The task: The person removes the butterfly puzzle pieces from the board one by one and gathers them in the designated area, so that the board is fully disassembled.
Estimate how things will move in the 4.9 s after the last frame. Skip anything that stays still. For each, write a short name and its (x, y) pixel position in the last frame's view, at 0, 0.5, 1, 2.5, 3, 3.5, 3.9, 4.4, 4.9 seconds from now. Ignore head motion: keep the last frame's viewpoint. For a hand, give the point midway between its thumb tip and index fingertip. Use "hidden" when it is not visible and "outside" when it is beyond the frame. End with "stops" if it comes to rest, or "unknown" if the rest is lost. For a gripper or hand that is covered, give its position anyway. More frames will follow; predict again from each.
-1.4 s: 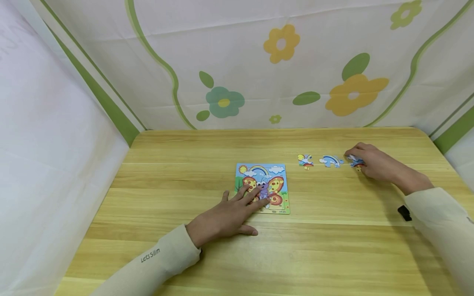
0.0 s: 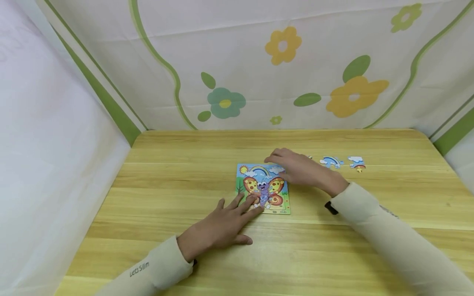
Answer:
right hand: (273, 168) (252, 181) (248, 185) (244, 188) (244, 188) (245, 187) stops

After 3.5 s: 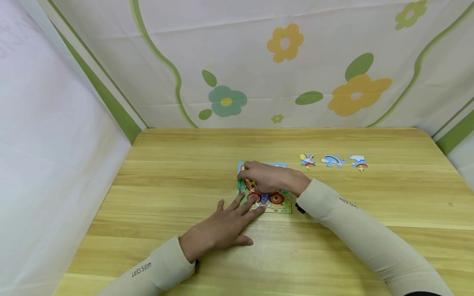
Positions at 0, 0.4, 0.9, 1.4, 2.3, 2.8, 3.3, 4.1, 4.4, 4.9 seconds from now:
puzzle piece with tree and spotted wing: (248, 183) (248, 183) (248, 182) (250, 182) (280, 177) (299, 176) (310, 177) stops
right hand: (246, 186) (246, 186) (246, 186) (248, 185) (280, 176) (299, 176) (310, 176) stops

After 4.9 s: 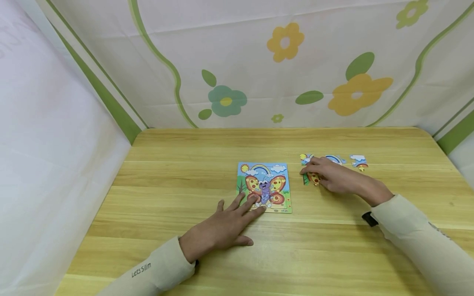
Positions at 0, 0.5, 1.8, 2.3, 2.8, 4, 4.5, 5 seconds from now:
right hand: (312, 178) (312, 178) (284, 176) (272, 179) (265, 184) stops

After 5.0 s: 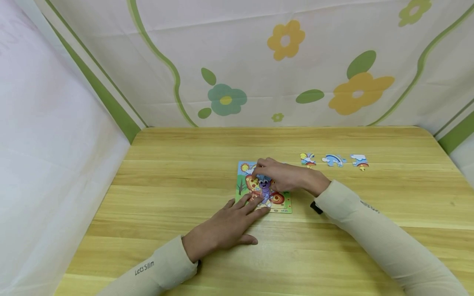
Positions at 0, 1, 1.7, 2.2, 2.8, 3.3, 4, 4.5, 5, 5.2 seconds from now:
puzzle piece with purple butterfly face: (264, 184) (264, 185) (265, 184) (264, 184) (264, 185) (265, 185) (276, 181) (301, 175) (332, 173) (338, 176)
right hand: (263, 185) (262, 185) (262, 184) (260, 183) (260, 183) (261, 184) (274, 176) (301, 170) (331, 170) (339, 171)

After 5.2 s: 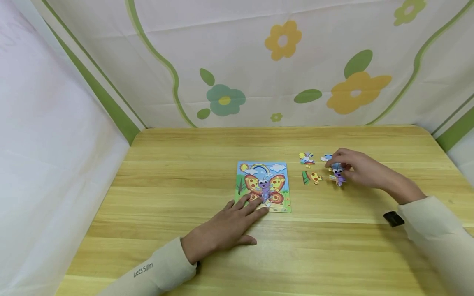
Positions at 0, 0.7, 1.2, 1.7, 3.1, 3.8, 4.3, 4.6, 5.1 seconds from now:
right hand: (338, 170) (338, 175) (336, 174) (336, 175) (281, 181) (272, 186) stops

